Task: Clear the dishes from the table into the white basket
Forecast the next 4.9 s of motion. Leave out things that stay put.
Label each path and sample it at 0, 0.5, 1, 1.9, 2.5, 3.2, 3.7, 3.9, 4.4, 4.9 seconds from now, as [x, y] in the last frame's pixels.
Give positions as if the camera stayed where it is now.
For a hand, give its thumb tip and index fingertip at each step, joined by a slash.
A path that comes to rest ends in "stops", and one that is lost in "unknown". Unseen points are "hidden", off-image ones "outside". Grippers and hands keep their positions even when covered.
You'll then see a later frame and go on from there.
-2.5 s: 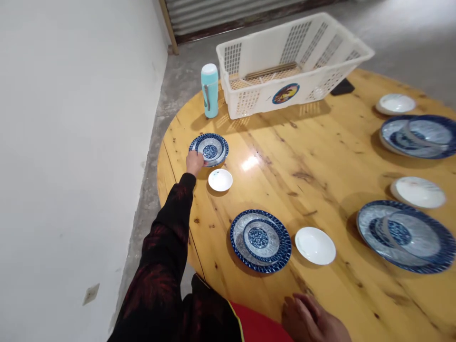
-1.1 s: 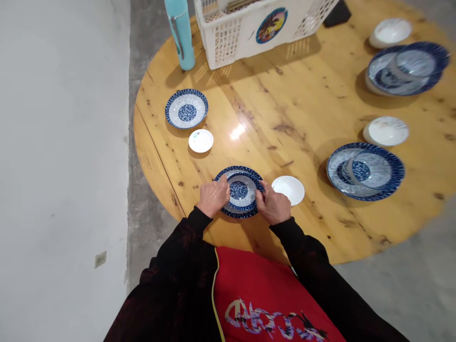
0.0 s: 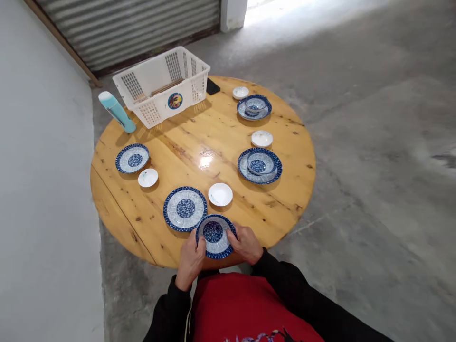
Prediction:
blue and white patterned bowl: [215, 236] [340, 268] [360, 228] [272, 162] [265, 167] [258, 167] [294, 169] [310, 169] [371, 132] [372, 112]
left hand: [201, 236]/[206, 235] [325, 267]/[323, 265] [345, 223]/[342, 229] [264, 169]/[258, 172] [260, 172]/[249, 171] [255, 170]/[248, 170] [287, 170]/[276, 166] [303, 168]/[294, 166] [368, 132]/[353, 131] [374, 111]/[353, 116]
right hand: [228, 230]/[227, 233] [355, 263]/[339, 265] [372, 223]/[362, 232] [280, 155]/[276, 157] [271, 159]/[262, 154] unknown

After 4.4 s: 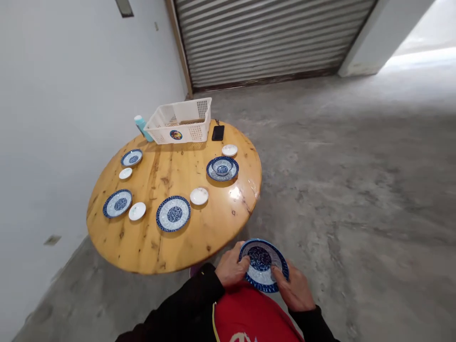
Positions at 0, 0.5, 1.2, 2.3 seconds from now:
blue and white patterned bowl: [263, 264] [289, 250] [265, 187] [225, 168]
left hand: [247, 258]/[250, 249] [276, 247]/[272, 237] [251, 186]/[252, 187] [218, 170]/[219, 173]
right hand: [272, 264]/[267, 259] [299, 248]/[293, 249] [268, 183]/[268, 188] [230, 162]/[232, 165]

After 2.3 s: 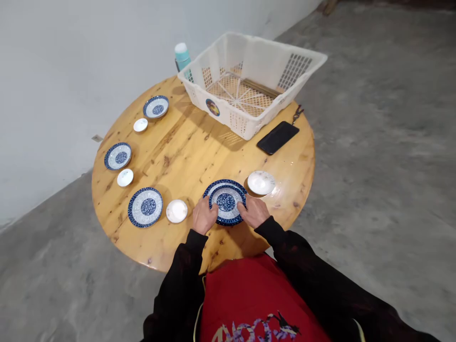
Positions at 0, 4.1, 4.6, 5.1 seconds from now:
blue and white patterned bowl: [227, 203] [407, 122] outside [220, 75]
left hand: [213, 203]/[214, 203] [404, 123]/[383, 113] outside [221, 71]/[218, 76]

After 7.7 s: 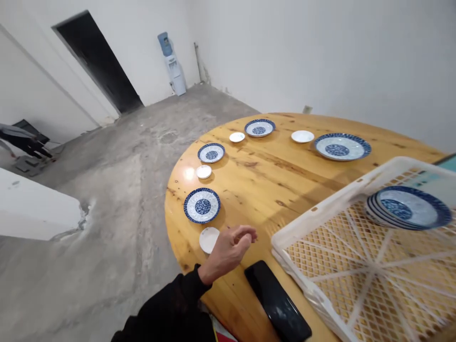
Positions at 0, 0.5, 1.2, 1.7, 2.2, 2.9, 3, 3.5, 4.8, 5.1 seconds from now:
left hand: [250, 237]/[259, 239] [153, 276]/[162, 276] [128, 234]/[138, 237] unknown

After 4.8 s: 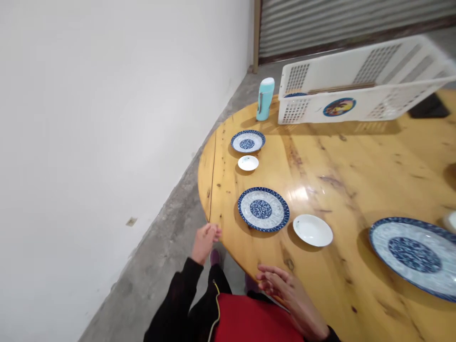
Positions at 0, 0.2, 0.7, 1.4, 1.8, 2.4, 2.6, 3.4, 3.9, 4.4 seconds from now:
blue and white patterned plate: [248, 142] [248, 142] [249, 140] [251, 133] [259, 189] [265, 208] [266, 209] [264, 204] [254, 207] [249, 234]
left hand: [218, 224]/[221, 228] [220, 177]/[222, 182] [237, 145]/[236, 150] [235, 141]/[234, 144] [238, 181]/[233, 185] [245, 196]/[237, 199] [246, 195]/[238, 200] [251, 189]/[247, 192] [243, 190]/[246, 193] [243, 211]/[246, 216]
right hand: [262, 270]/[259, 269] [261, 246]/[260, 250] unknown

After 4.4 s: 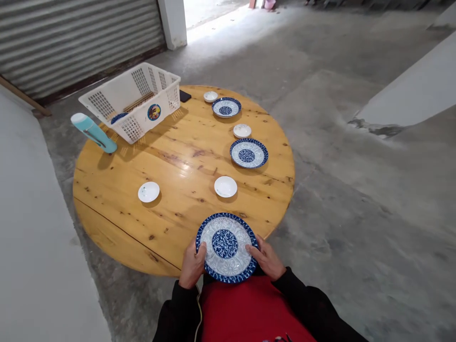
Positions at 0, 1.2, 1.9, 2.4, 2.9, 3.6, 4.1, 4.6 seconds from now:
blue and white patterned plate: [226, 246] [314, 189] [263, 154] [253, 155] [250, 157] [249, 156] [253, 158] [277, 161]
left hand: [205, 241]/[209, 239] [289, 192]/[291, 198] [246, 161]/[246, 165] [239, 160]/[238, 165] [238, 162]/[235, 165] [238, 160]/[232, 165] [239, 163]/[239, 166] [261, 163]/[258, 167]
right hand: [246, 243]/[244, 240] [333, 183]/[326, 186] [277, 147]/[282, 151] [265, 149]/[262, 150] [262, 151]/[258, 150] [262, 151]/[259, 151] [263, 149]/[264, 153] unknown

